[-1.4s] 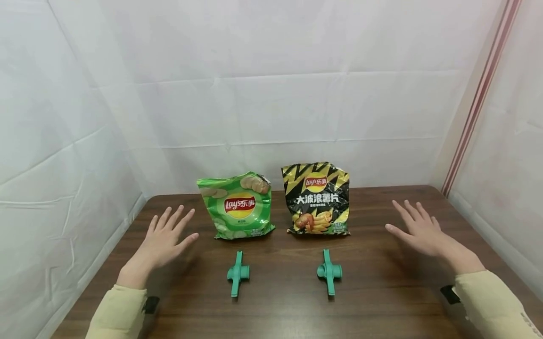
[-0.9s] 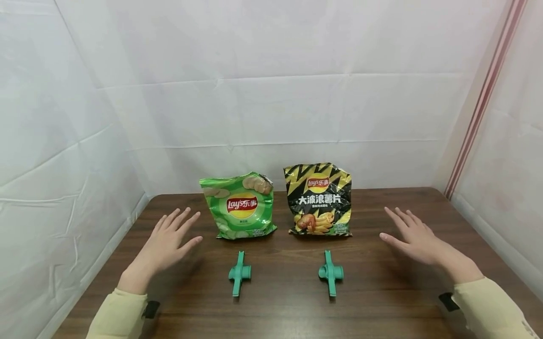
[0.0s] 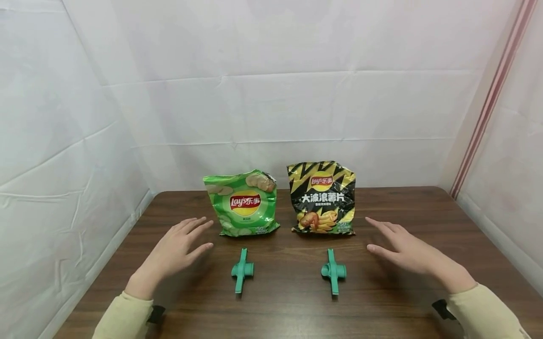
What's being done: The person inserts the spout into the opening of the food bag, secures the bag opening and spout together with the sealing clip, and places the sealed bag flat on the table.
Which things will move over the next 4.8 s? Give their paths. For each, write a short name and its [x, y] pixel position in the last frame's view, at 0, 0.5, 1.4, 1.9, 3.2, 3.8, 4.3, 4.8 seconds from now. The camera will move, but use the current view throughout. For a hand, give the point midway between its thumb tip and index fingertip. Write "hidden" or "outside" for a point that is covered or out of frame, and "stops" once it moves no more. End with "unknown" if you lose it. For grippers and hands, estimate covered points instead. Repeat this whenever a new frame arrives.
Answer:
left hand: [210, 231] [215, 233] [221, 234] stops
right hand: [357, 228] [341, 233] [309, 238] [294, 240] [255, 252] [248, 254] [246, 260] [248, 265]

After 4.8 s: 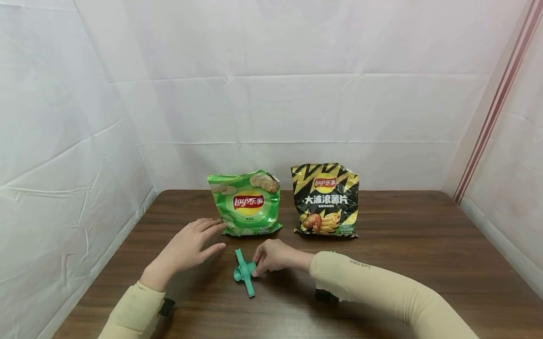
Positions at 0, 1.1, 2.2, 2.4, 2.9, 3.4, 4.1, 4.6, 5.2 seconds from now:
teal hinged sealing clip: [244, 273] [245, 262] [251, 246] [252, 245] [249, 239] stops
teal capped pour spout: [250, 268] [249, 256] [253, 240] [253, 238] [250, 232] stops
right hand: [250, 265] [249, 251] [250, 232] [250, 231] [245, 225] stops

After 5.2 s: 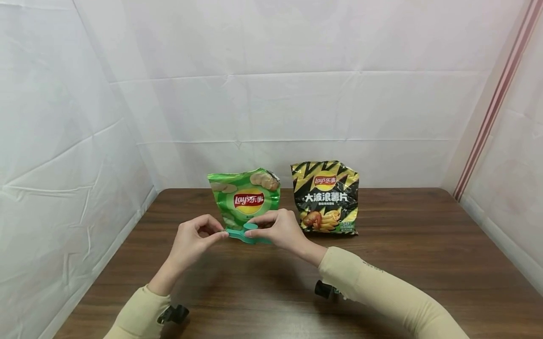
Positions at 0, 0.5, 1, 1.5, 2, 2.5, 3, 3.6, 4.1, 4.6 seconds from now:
teal hinged sealing clip: [249, 238] [247, 239] [244, 243] [242, 247] [240, 254] [238, 255] [239, 259] [242, 259] stops
teal capped pour spout: [250, 229] [249, 230] [247, 233] [244, 236] [243, 243] [241, 244] [240, 246] [245, 239] [251, 237] [255, 234]
left hand: [222, 230] [221, 232] [218, 237] [217, 240] [215, 246] [214, 250] [213, 254] [216, 256] [219, 257] [219, 260]
right hand: [243, 226] [242, 227] [239, 230] [238, 232] [236, 238] [235, 239] [235, 236] [242, 229] [247, 227] [252, 225]

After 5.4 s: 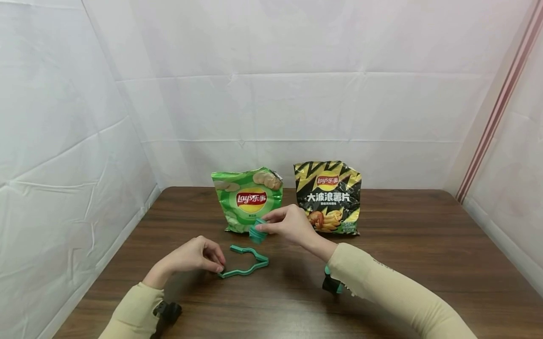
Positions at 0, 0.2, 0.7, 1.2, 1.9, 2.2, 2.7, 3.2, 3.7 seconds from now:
teal capped pour spout: [259, 231] [260, 231] [263, 227] [265, 224] [267, 221] [270, 219] [276, 217] [281, 209] [284, 192]
left hand: [221, 263] [221, 260] [218, 237] [216, 209] [213, 181] [215, 179] [216, 182] stops
right hand: [255, 222] [256, 221] [260, 217] [262, 214] [266, 212] [268, 210] [273, 209] [278, 202] [283, 185]

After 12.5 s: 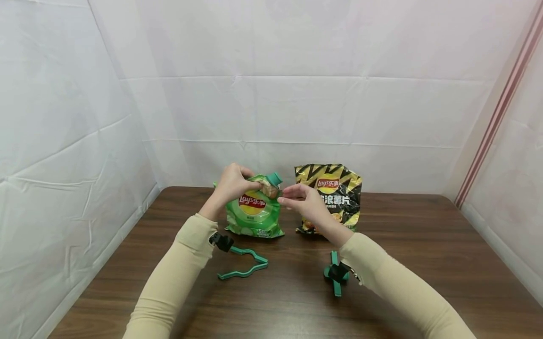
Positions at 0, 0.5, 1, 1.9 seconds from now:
right hand: [276, 195] [266, 216] [258, 233] [250, 255]

